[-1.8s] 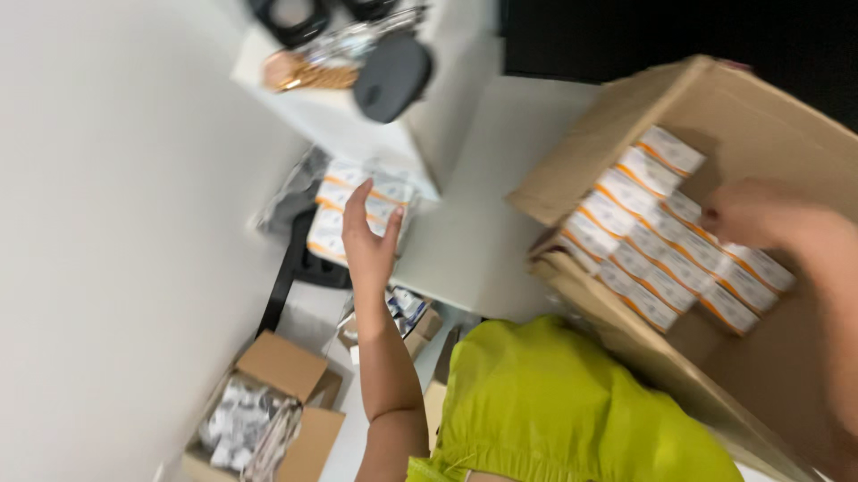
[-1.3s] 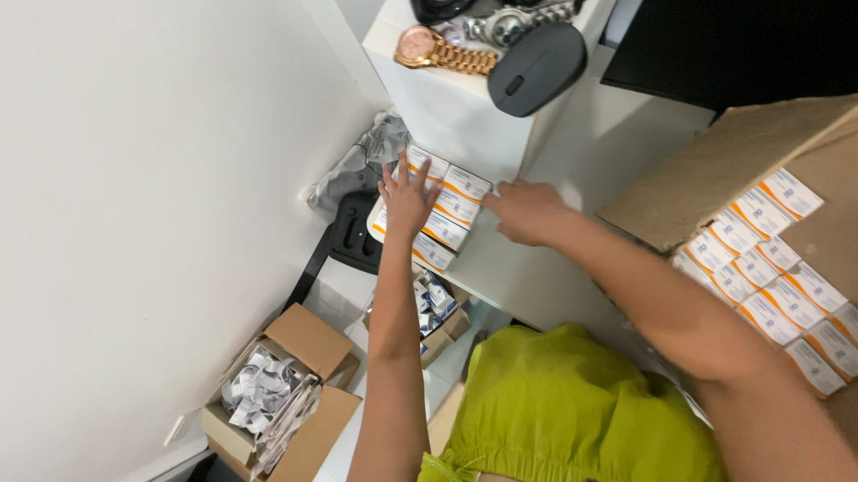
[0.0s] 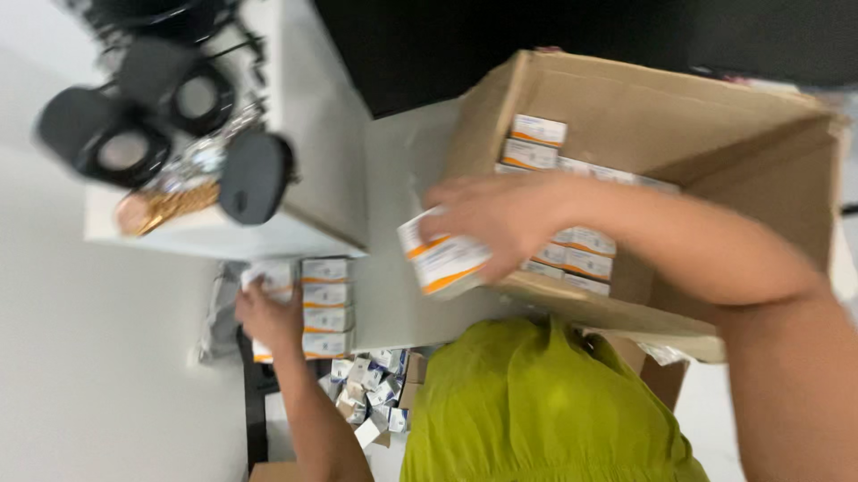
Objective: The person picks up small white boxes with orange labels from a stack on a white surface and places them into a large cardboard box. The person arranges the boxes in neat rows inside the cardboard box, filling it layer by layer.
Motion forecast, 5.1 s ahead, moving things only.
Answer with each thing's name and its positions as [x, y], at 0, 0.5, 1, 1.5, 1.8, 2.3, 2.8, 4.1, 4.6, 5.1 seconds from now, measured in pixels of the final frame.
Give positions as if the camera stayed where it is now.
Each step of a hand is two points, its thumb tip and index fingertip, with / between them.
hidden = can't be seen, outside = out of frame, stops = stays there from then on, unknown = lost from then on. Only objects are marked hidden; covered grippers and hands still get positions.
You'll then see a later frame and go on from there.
white and orange medicine box: [444, 252] [662, 269] [651, 274] [645, 275] [652, 281] stops
white and orange medicine box: [269, 278] [560, 194] [629, 189] [636, 183] [645, 182] [651, 194] [643, 313] [651, 306] stops
left hand: [299, 280]/[261, 274] [556, 251]/[535, 188] [622, 240]/[611, 185] [626, 236]/[615, 182] [628, 237]/[622, 180] [612, 228]/[606, 160] [611, 238]/[603, 165] [555, 219]/[512, 178] [413, 277]/[369, 266] [344, 331]/[284, 333]
right hand: [494, 281]/[427, 241] [669, 279]/[637, 239] [665, 294]/[647, 249] [658, 293]/[635, 257] [651, 260]/[665, 243] [647, 219]/[624, 187] [627, 292]/[627, 287] [604, 200]/[590, 186] [602, 138]/[626, 142] [374, 320]/[349, 308]

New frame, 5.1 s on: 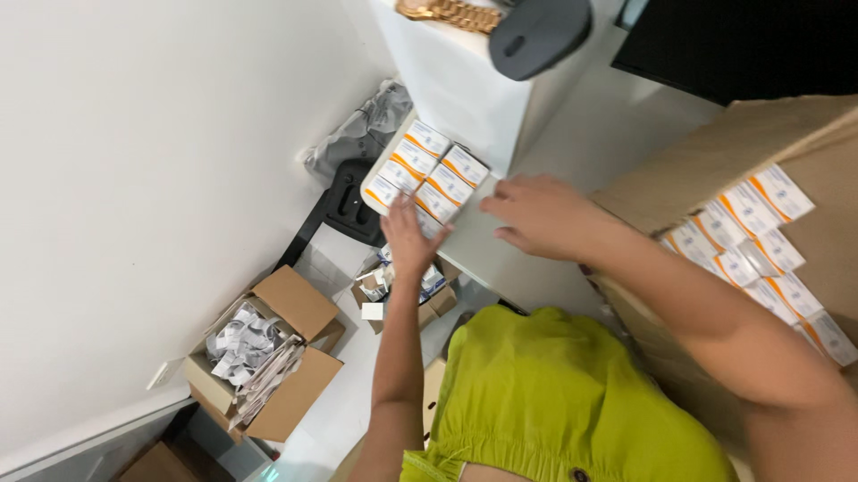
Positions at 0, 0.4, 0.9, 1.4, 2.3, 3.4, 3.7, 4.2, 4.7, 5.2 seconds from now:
white and orange medicine box: [437, 202] [437, 202] [452, 186] [458, 178] [783, 309] hidden hidden hidden hidden hidden
white and orange medicine box: [426, 224] [437, 205] [438, 209] [438, 204] outside outside [804, 365] [836, 364] [828, 348] outside
white and orange medicine box: hidden hidden hidden hidden hidden [844, 235] [852, 243] outside [854, 251] [827, 286]
left hand: [452, 229]/[409, 192] [465, 233]/[437, 197] [458, 228]/[435, 195] [455, 226]/[429, 187] outside [821, 309]/outside [829, 324]/outside [843, 325]/outside [829, 324]/outside [821, 313]/outside
right hand: [507, 237]/[495, 212] [471, 227]/[461, 196] [462, 206]/[472, 188] [454, 203]/[476, 180] [785, 325]/[797, 320] outside/[821, 282] [792, 365]/[789, 352] [803, 367]/[824, 358] [821, 366]/[834, 353] [836, 272]/[811, 256]

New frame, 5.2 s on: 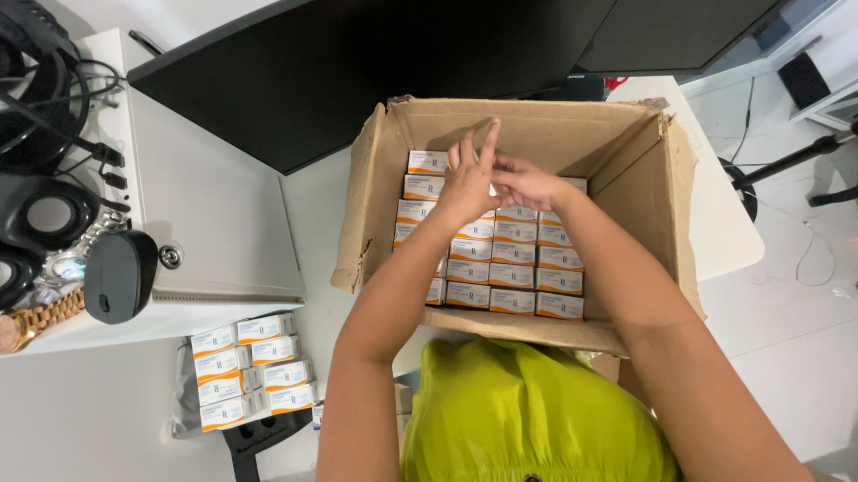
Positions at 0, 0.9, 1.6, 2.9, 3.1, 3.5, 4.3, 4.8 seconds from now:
white and orange medicine box: [492, 185] [450, 230] hidden hidden hidden hidden hidden hidden
white and orange medicine box: [261, 328] [261, 328] [291, 310] [468, 237] [456, 232] hidden hidden hidden
white and orange medicine box: [291, 399] [291, 399] [291, 399] [274, 391] [252, 402] [418, 224] [489, 197] [486, 196]
left hand: [502, 207]/[497, 122] [253, 354]/[215, 343] [311, 341]/[263, 334] [293, 386]/[261, 382] [277, 390]/[233, 393] [433, 271]/[421, 215] [509, 214]/[486, 146] [507, 215]/[485, 154]
right hand: [489, 170]/[480, 166] [455, 238]/[450, 217] [303, 358]/[279, 333] [454, 248]/[456, 229] [446, 260]/[447, 236] [443, 223]/[440, 216] [519, 231]/[520, 202] [521, 215]/[521, 208]

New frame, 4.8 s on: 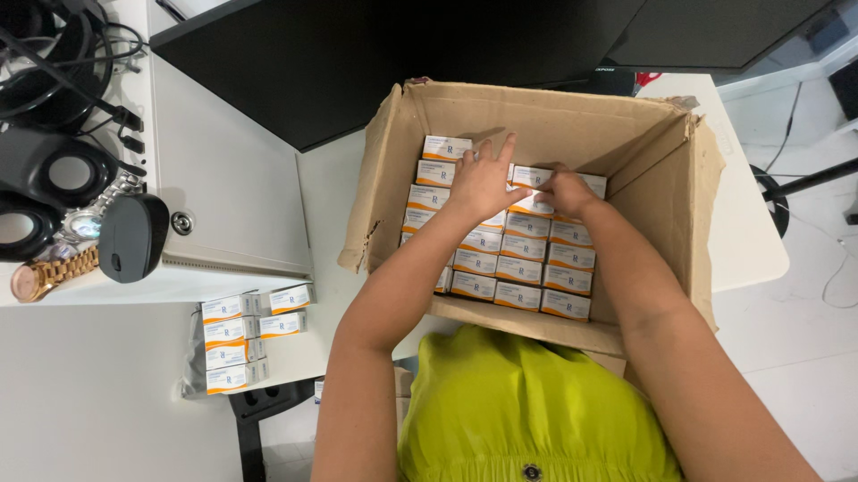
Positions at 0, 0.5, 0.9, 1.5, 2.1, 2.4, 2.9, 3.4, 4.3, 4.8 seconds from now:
white and orange medicine box: [507, 177] [510, 168] [533, 213] [530, 197] hidden hidden hidden hidden hidden hidden
white and orange medicine box: [282, 324] [282, 324] [282, 324] [282, 324] [282, 324] [283, 317] [310, 314] [261, 325] [547, 194] [569, 245]
white and orange medicine box: [290, 297] [290, 297] [290, 297] [290, 297] [290, 297] [282, 295] [314, 288] [321, 291] [573, 199] [573, 198]
left hand: [527, 196]/[510, 132] [512, 137]/[484, 127] [497, 129]/[486, 125] [494, 120]/[481, 113] [345, 264]/[305, 238] [256, 350]/[214, 349] [301, 338]/[259, 340] [258, 341]/[187, 353] [567, 214]/[531, 167] [572, 235]/[582, 217]
right hand: [541, 200]/[541, 193] [520, 122]/[497, 143] [535, 202]/[540, 192] [548, 211]/[557, 199] [361, 269]/[338, 258] [277, 332]/[270, 321] [310, 319]/[299, 311] [309, 298]/[288, 287] [581, 205]/[577, 186] [554, 173]/[551, 139]

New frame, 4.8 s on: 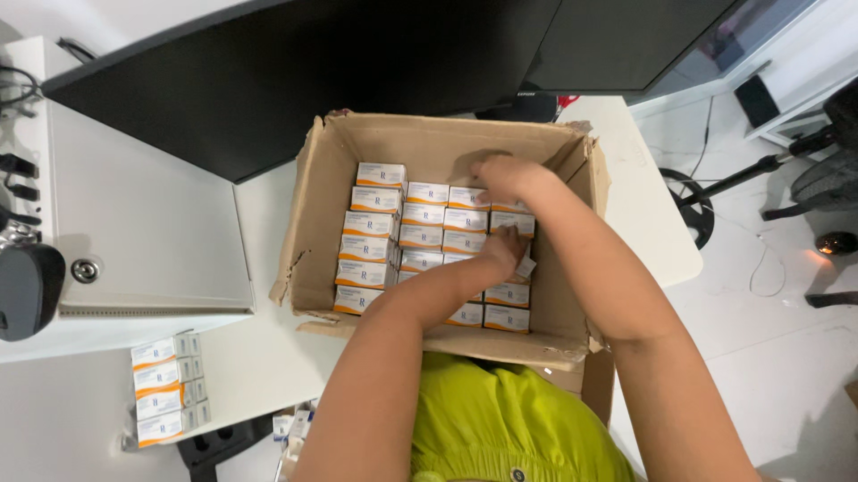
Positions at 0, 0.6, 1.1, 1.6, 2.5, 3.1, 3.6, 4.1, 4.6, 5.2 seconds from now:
white and orange medicine box: [160, 428] [160, 428] [170, 433] [182, 439] [418, 162] [423, 193] [476, 265] [431, 265] hidden hidden
white and orange medicine box: [158, 403] [158, 403] [155, 416] [152, 434] [446, 264] [411, 265] hidden hidden hidden hidden
left hand: [515, 258]/[523, 239] [479, 273]/[466, 232] [173, 414]/[84, 442] [173, 448]/outside [442, 202]/[403, 125] [435, 223]/[408, 166] [422, 208]/[387, 146] [412, 197]/[393, 150] [195, 360]/[151, 361] [171, 381]/[101, 397]
right hand: [480, 204]/[475, 172] [458, 225]/[426, 206] [180, 428]/[160, 424] [171, 434]/[115, 429] [450, 262]/[466, 262] [433, 170]/[419, 191] [475, 271]/[470, 249] [438, 292]/[431, 266] [337, 262]/[329, 243] [244, 399]/[220, 391]

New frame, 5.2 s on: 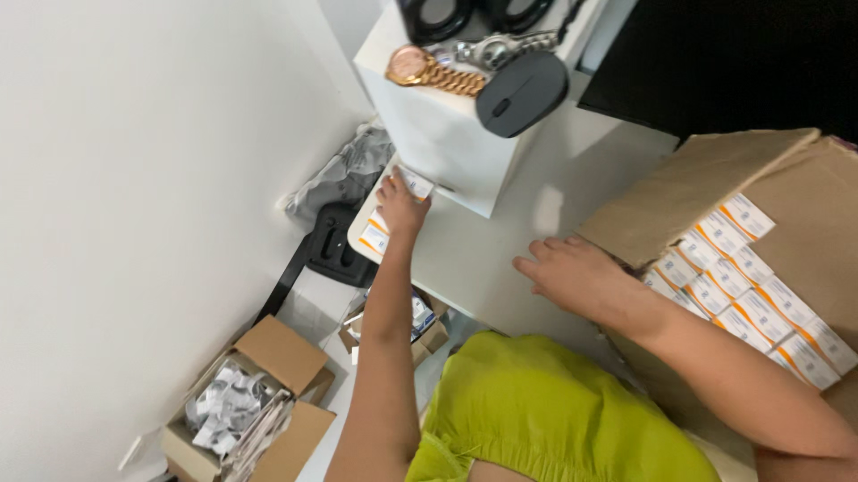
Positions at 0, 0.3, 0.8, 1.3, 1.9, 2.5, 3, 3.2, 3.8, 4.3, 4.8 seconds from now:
white and orange medicine box: [416, 182] [476, 222] [792, 346] [733, 374] hidden hidden hidden hidden hidden hidden hidden
white and orange medicine box: [436, 218] [459, 233] [782, 312] [751, 358] [657, 370] [632, 347] [668, 317] hidden hidden hidden hidden
white and orange medicine box: hidden hidden [406, 218] [406, 218] [406, 218] [406, 218] [406, 218] [406, 218] [406, 218] [446, 230] outside
white and orange medicine box: hidden hidden [397, 236] [397, 236] [397, 236] [397, 236] [397, 236] [397, 236] [397, 236] [433, 244] [823, 271]
left hand: [433, 200]/[394, 165] [501, 252]/[470, 188] [857, 379]/outside [814, 405]/[779, 351] [673, 363]/[683, 354] [660, 348]/[672, 342] [685, 353]/[689, 348] [723, 308]/[725, 302] [429, 255]/[381, 212] [460, 260]/[420, 211] [812, 314]/outside
right hand: [536, 293]/[525, 268] [571, 275]/[570, 225] [823, 374]/[829, 338] [742, 415]/[744, 397] [749, 389]/[753, 380] [724, 368]/[736, 369] [732, 348]/[739, 345] [768, 275]/[766, 264] [495, 283]/[488, 262] [538, 268]/[528, 236] outside

